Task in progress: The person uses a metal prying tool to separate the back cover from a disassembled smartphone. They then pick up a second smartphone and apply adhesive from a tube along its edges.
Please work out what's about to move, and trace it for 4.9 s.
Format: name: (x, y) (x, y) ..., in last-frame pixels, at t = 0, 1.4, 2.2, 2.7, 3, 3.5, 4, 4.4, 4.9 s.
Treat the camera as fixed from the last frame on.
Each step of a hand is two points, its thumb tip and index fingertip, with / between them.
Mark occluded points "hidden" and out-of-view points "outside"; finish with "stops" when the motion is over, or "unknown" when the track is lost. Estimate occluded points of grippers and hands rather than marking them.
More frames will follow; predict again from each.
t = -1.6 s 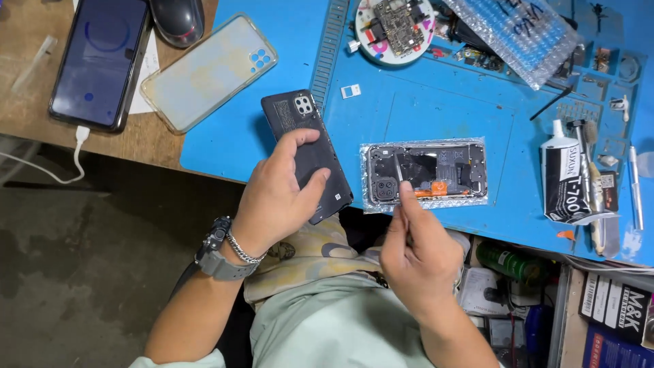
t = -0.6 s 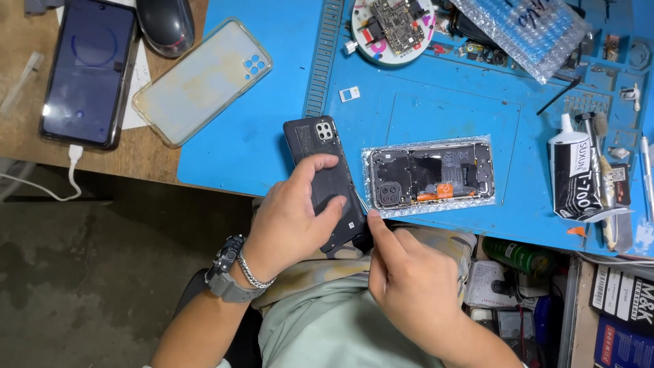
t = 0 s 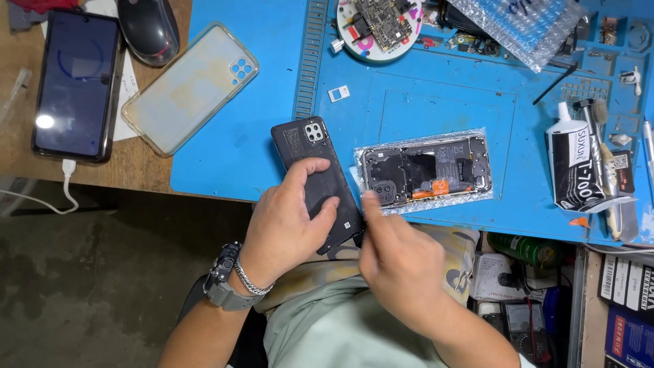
black phone back cover: (318, 185) (336, 226) (332, 224) (330, 226) stops
metal tweezers (prying tool): (364, 189) (366, 211) (358, 207) (356, 207) (352, 180) (354, 199) (360, 208) stops
left hand: (334, 202)/(327, 169) (350, 245)/(343, 206) (347, 246)/(341, 197) stops
right hand: (377, 232)/(369, 193) (382, 249)/(372, 214) (370, 244)/(364, 208) (373, 245)/(362, 209) (365, 221)/(358, 182) (364, 241)/(361, 202) (374, 248)/(367, 212) (374, 243)/(365, 209) (375, 242)/(363, 210)

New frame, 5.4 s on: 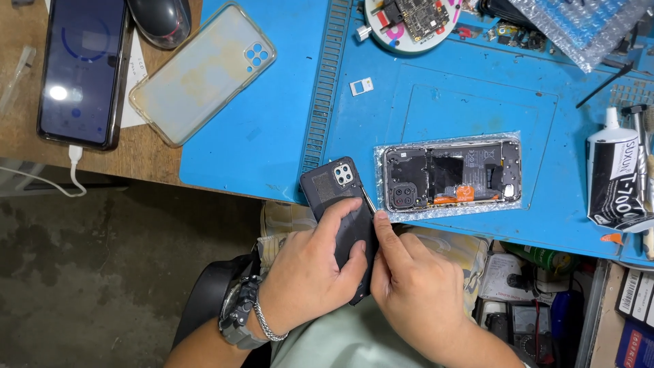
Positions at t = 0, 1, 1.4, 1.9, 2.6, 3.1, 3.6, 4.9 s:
black phone back cover: (344, 229) (343, 232) (343, 232) (313, 235) (313, 202) (313, 196) (309, 199) (297, 213)
metal tweezers (prying tool): (374, 210) (373, 208) (371, 201) (374, 219) (380, 218) (391, 202) (370, 213) (375, 209)
left hand: (360, 246)/(358, 201) (360, 247)/(359, 203) (361, 248)/(359, 204) (300, 252)/(315, 189) (338, 238)/(351, 190) (329, 236)/(352, 191) (326, 240)/(348, 195) (368, 239)/(383, 211)
right hand: (388, 251)/(381, 211) (385, 249)/(379, 211) (375, 242)/(377, 204) (392, 259)/(380, 223) (390, 264)/(387, 222) (406, 236)/(394, 209) (385, 259)/(376, 219) (373, 253)/(383, 212)

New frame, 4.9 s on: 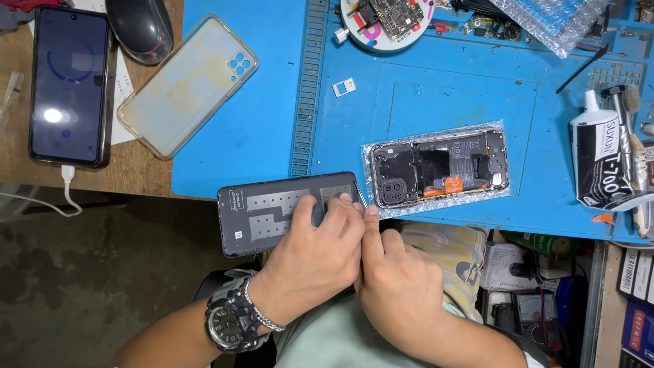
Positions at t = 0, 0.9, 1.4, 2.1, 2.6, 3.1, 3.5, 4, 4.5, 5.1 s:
black phone back cover: (287, 213) (284, 150) (290, 166) (296, 167) (294, 163) (293, 169) (297, 171) (303, 184) (303, 185) (309, 193)
metal tweezers (prying tool): (366, 204) (355, 197) (363, 193) (367, 213) (361, 209) (360, 189) (355, 205) (359, 215) (343, 177) (346, 187)
left hand: (359, 233)/(371, 205) (317, 216)/(316, 217) (324, 231)/(321, 242) (323, 229)/(330, 239) (325, 229)/(329, 238) (326, 233)/(328, 240) (327, 233)/(327, 245) (334, 246)/(329, 261) (323, 229)/(324, 238) (338, 235)/(330, 250)
right hand: (367, 248)/(373, 207) (372, 238)/(361, 201) (384, 232)/(368, 199) (390, 260)/(373, 217) (380, 253)/(366, 213) (380, 232)/(366, 194) (374, 248)/(362, 209) (381, 258)/(364, 219) (362, 226)/(351, 179) (368, 232)/(354, 190)

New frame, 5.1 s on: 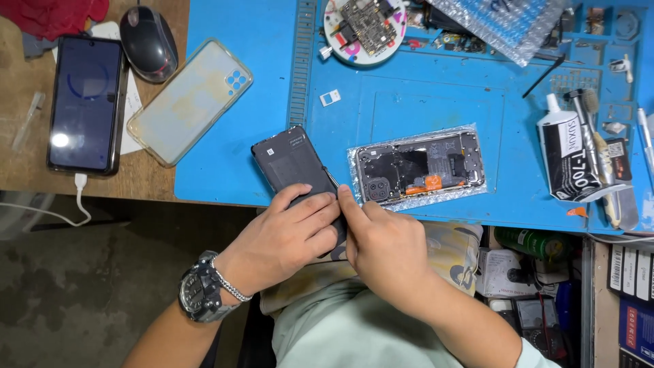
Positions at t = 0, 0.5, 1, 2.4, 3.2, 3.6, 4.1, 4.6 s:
black phone back cover: (300, 188) (311, 197) (312, 196) (315, 204) (318, 223) stops
metal tweezers (prying tool): (336, 185) (353, 211) (351, 201) (345, 176) (344, 194) (343, 178) (350, 182) (344, 185)
left hand: (327, 226)/(321, 241) (321, 220)/(323, 226) (324, 215)/(324, 226) (320, 220)/(327, 232) (316, 248)/(325, 256) (310, 248)/(324, 254) stops
right hand: (358, 228)/(343, 187) (372, 257)/(362, 215) (370, 246)/(358, 203) (360, 220)/(353, 179) (365, 240)/(353, 196) (358, 220)/(350, 179) (364, 229)/(357, 186) (362, 231)/(352, 188)

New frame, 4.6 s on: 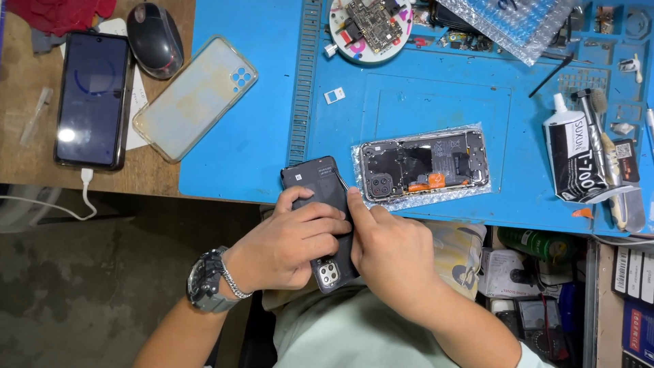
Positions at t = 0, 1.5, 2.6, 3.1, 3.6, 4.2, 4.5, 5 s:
black phone back cover: (322, 222) (271, 185) (282, 195) (281, 194) (282, 191) (283, 192) (281, 193) (284, 201)
metal tweezers (prying tool): (346, 187) (347, 204) (354, 215) (355, 213) (354, 213) (352, 209) (338, 183) (346, 196)
left hand: (308, 249)/(326, 254) (286, 228)/(323, 186) (295, 244)/(334, 200) (295, 242)/(333, 199) (296, 241)/(333, 198) (297, 240)/(332, 198) (300, 242)/(332, 195) (304, 237)/(336, 201)
right hand: (364, 233)/(354, 190) (367, 237)/(354, 203) (372, 257)/(363, 220) (376, 262)/(364, 218) (373, 254)/(360, 217) (369, 255)/(358, 213) (355, 227)/(346, 186) (364, 237)/(352, 199)

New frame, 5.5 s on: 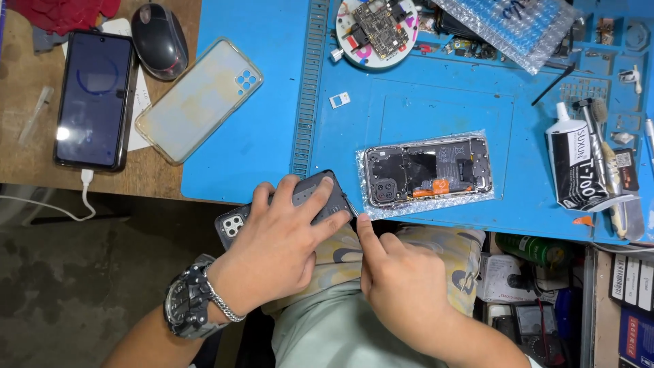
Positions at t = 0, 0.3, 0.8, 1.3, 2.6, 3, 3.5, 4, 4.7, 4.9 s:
black phone back cover: (287, 206) (288, 206) (293, 208) (305, 194) (296, 160) stops
metal tweezers (prying tool): (356, 214) (349, 199) (343, 189) (394, 186) (476, 144) (500, 145) (515, 174) stops
black and white T-7000 glue tube: (574, 164) (574, 164) (574, 164) (574, 164) (574, 164) (574, 164) (574, 164) (574, 164) (649, 238) (497, 297)
left hand: (308, 249)/(345, 213) (310, 248)/(345, 208) (308, 248)/(344, 211) (304, 222)/(361, 206) (370, 207)/(369, 144) (388, 228)/(372, 142) (386, 210)/(372, 144) (375, 207)/(366, 140) (470, 286)/(455, 189) (467, 293)/(468, 265)
right hand: (373, 256)/(364, 216) (367, 244)/(357, 202) (363, 236)/(353, 194) (410, 217)/(409, 197) (471, 174)/(474, 143) (487, 176)/(516, 138) outside outside outside (567, 334)/(586, 272)

